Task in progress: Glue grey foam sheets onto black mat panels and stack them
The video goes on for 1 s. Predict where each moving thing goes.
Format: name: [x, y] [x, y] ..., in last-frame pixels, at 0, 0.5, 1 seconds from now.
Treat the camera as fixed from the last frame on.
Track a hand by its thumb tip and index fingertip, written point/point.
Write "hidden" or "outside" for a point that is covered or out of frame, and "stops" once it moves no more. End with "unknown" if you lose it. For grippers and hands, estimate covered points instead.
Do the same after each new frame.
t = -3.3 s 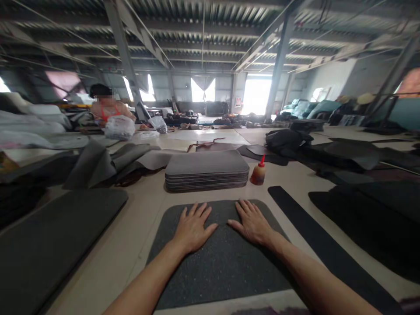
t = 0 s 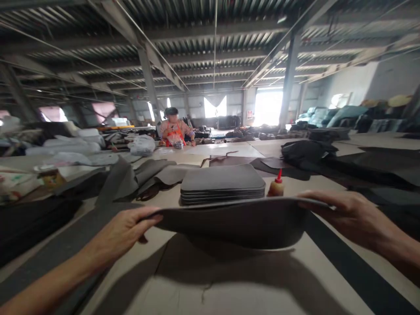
grey foam-backed black mat panel: [231, 220] [218, 133] [221, 175]
left hand: [163, 216]/[167, 216] [169, 137]/[169, 132] [187, 186]/[191, 184]
right hand: [314, 219]/[301, 214] [267, 127]/[264, 125] [259, 181]/[253, 183]

